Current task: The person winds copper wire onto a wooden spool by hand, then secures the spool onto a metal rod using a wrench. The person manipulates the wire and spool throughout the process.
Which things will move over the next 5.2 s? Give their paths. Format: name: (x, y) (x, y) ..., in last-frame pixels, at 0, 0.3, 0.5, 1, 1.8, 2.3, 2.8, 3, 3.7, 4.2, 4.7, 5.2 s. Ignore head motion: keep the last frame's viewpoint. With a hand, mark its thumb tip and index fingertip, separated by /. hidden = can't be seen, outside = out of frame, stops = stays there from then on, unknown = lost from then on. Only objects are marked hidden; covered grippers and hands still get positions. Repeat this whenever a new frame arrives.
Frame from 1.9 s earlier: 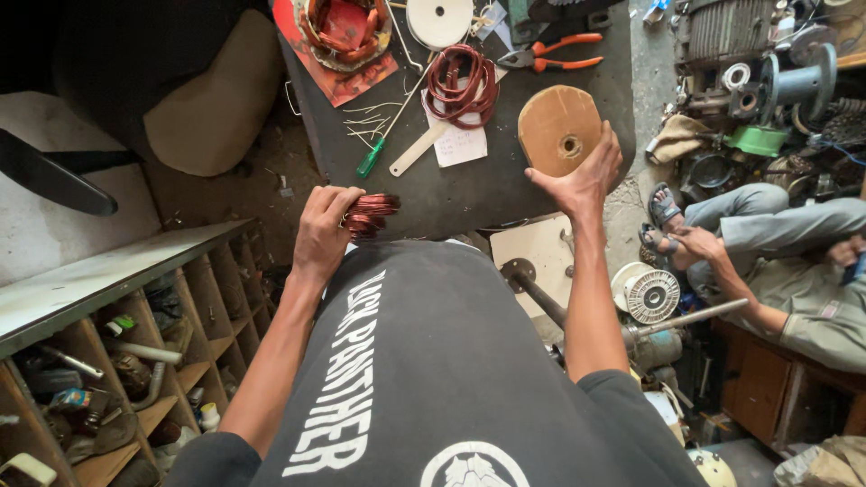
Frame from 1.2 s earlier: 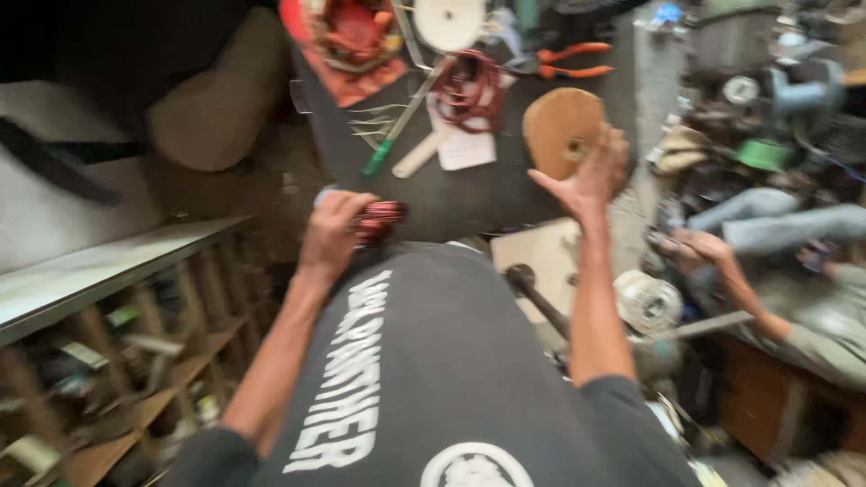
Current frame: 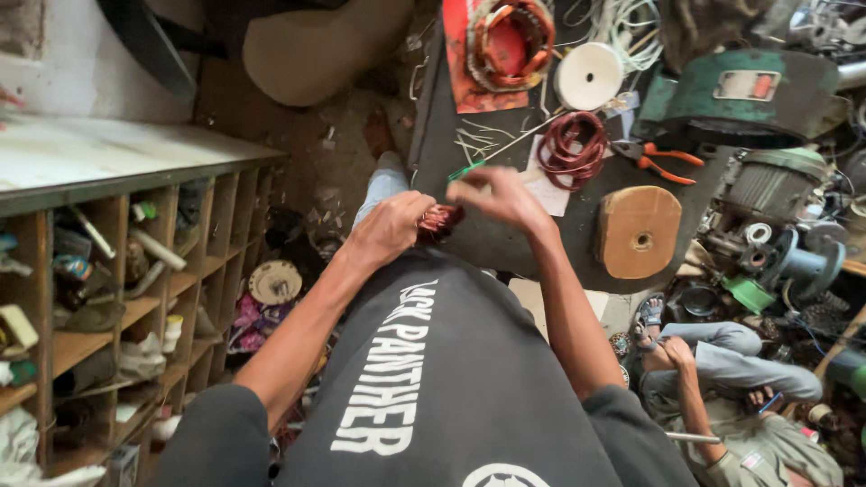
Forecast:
small copper wire coil bundle: (436, 223) (416, 221) (422, 218) (511, 218) (535, 235) (532, 236) (543, 240) (557, 252) (566, 266) (554, 269) (539, 262) (535, 261)
short white tie wire: hidden hidden hidden (532, 224) (562, 227) (555, 230) (569, 226) hidden hidden hidden hidden (562, 234)
left hand: (415, 217)/(431, 206) (394, 219)/(410, 203) (400, 212)/(416, 198) (484, 211)/(510, 196) (510, 229)/(550, 198) (501, 228)/(544, 205) (522, 227)/(554, 211) (553, 243)/(575, 228) (557, 256)/(576, 253) (541, 259)/(576, 243) (521, 269)/(550, 250) (527, 242)/(554, 225)
right hand: (451, 192)/(457, 186) (455, 153)/(471, 152) (470, 154)/(479, 154) (541, 234)/(542, 225) (573, 240)/(579, 236) (568, 237)/(586, 236) (581, 248)/(593, 245) (592, 254)/(599, 246) (598, 242)/(636, 237) (590, 255)/(593, 237) (573, 250)/(567, 234) (561, 259)/(568, 241)

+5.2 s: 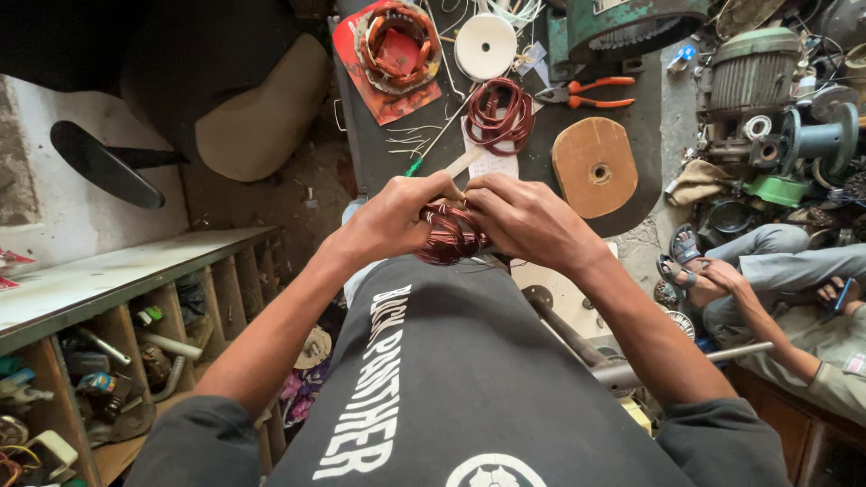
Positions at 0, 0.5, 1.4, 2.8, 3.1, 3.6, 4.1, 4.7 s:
small copper wire coil bundle: (451, 234) (454, 248) (452, 245) (459, 219) (459, 207) (452, 205) (452, 218) (452, 217)
left hand: (442, 220)/(456, 194) (432, 235)/(462, 219) (435, 228)/(461, 215) (448, 222)/(471, 180) (442, 212)/(457, 184) (462, 203)/(458, 217) (441, 215)/(450, 236) (449, 202)/(460, 218)
right hand: (471, 222)/(468, 204) (470, 226)/(474, 223) (470, 214)/(468, 228) (455, 245)/(463, 209) (461, 209)/(480, 174) (462, 209)/(460, 164) (442, 236)/(460, 175) (449, 231)/(462, 177)

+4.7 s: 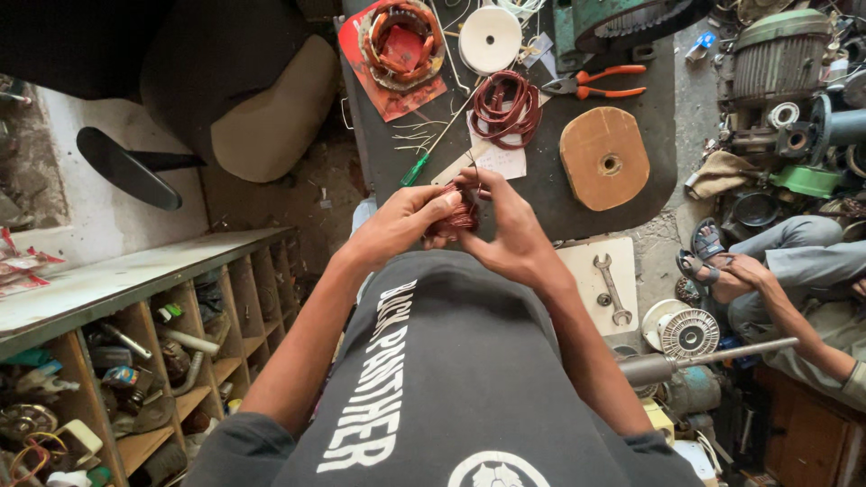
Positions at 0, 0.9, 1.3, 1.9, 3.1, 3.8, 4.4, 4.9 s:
small copper wire coil bundle: (456, 212) (448, 197) (451, 202) (461, 200) (469, 166) (479, 167) (482, 206) (497, 209)
left hand: (453, 197)/(464, 213) (477, 203)/(462, 208) (472, 215)/(462, 209) (466, 211)/(449, 201) (450, 137)/(446, 153) (474, 144)/(462, 155) (480, 185)/(479, 191) (483, 196)/(476, 199)
right hand: (453, 227)/(464, 172) (470, 235)/(481, 141) (465, 227)/(461, 162) (480, 230)/(474, 150) (466, 202)/(475, 182) (468, 194)/(468, 193) (492, 193)/(494, 178) (491, 190)/(489, 193)

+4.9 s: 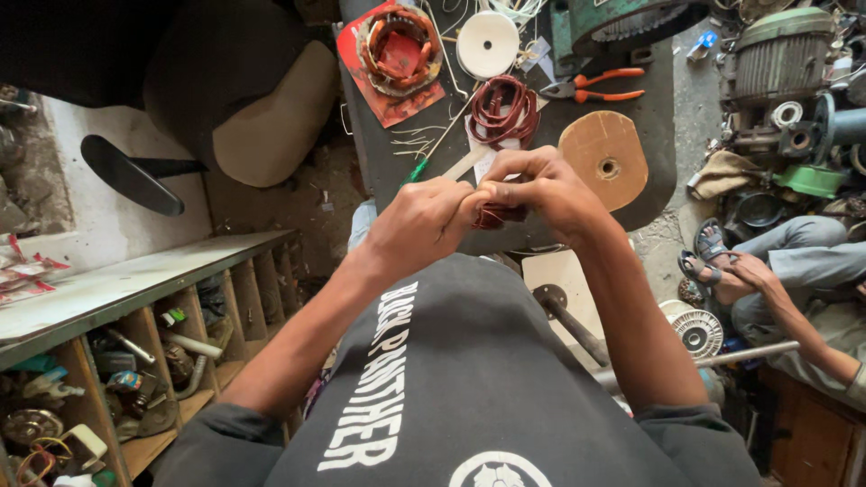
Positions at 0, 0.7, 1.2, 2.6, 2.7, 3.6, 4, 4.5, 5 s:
small copper wire coil bundle: (497, 212) (453, 179) (457, 183) (467, 194) (465, 187) (463, 155) stops
left hand: (482, 199)/(476, 203) (405, 136)/(418, 162) (444, 155)/(442, 161) (463, 151)/(461, 155) (452, 119)/(448, 126) (497, 201)/(491, 190) (600, 163)/(565, 156) (595, 151)/(559, 149) (596, 152)/(581, 156)
right hand: (491, 192)/(490, 196) (457, 208)/(454, 200) (448, 193)/(451, 190) (466, 198)/(468, 181) (470, 184)/(470, 175) (664, 127)/(674, 119) (631, 148)/(633, 145) (642, 157)/(641, 144) (638, 175)/(637, 164)

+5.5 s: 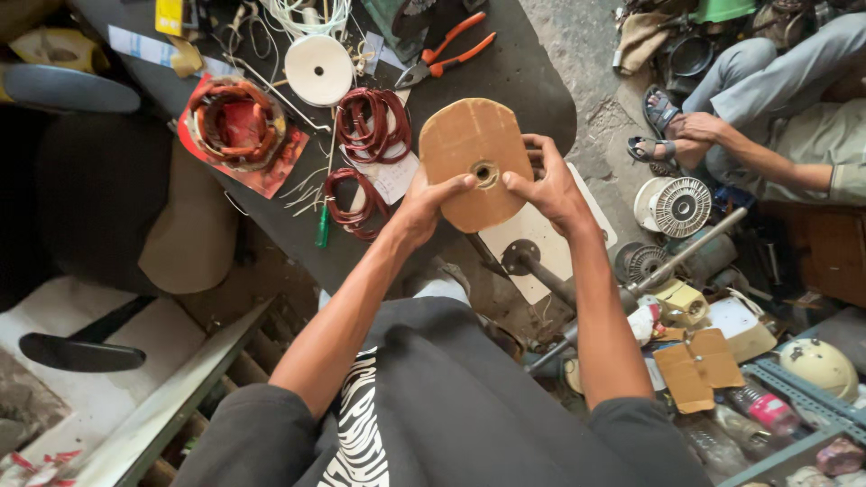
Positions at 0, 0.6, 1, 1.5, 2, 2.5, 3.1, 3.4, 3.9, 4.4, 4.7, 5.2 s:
layered wooden winding spool: (475, 164) (362, 272) (302, 373) (318, 473) outside (352, 429) (518, 402) (666, 421) (779, 226) (756, 239) (707, 364) outside
left hand: (468, 183)/(462, 151) (344, 297)/(371, 260) (282, 417)/(307, 344) (234, 431)/(300, 378) outside/(363, 406) (308, 465)/(353, 361) (455, 448)/(526, 355) (604, 404)/(726, 386) (752, 236)/(846, 181) (715, 234)/(815, 210) (640, 336)/(672, 390) (673, 479)/outside
right hand: (507, 178)/(523, 141) (355, 328)/(443, 266) (307, 440)/(373, 353) outside/(361, 411) outside/(381, 433) outside/(404, 385) (469, 435)/(532, 389) (623, 434)/(758, 433) (733, 237)/(830, 213) (723, 258)/(809, 233) (716, 384)/(774, 371) outside

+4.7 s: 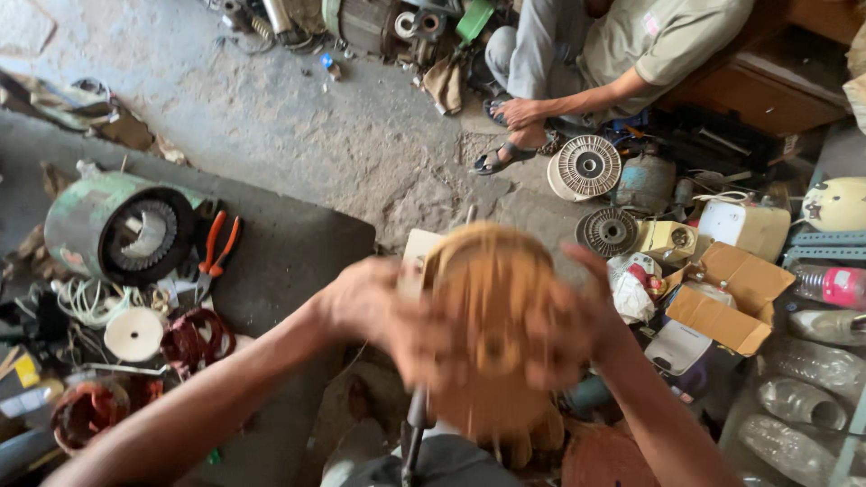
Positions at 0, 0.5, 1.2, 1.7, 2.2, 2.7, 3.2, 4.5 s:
layered wooden winding spool: (490, 325) outside outside outside (468, 289) (509, 189) (511, 189) (481, 270)
left hand: (433, 333)/(455, 372) (391, 473)/outside outside outside (442, 308)/(438, 240) (488, 222)/(481, 133) (487, 230)/(492, 147) (461, 293)/(469, 222)
right hand: (529, 334)/(536, 295) outside outside outside (470, 313)/(505, 254) (501, 227)/(553, 159) (507, 239)/(537, 174) (476, 305)/(513, 243)

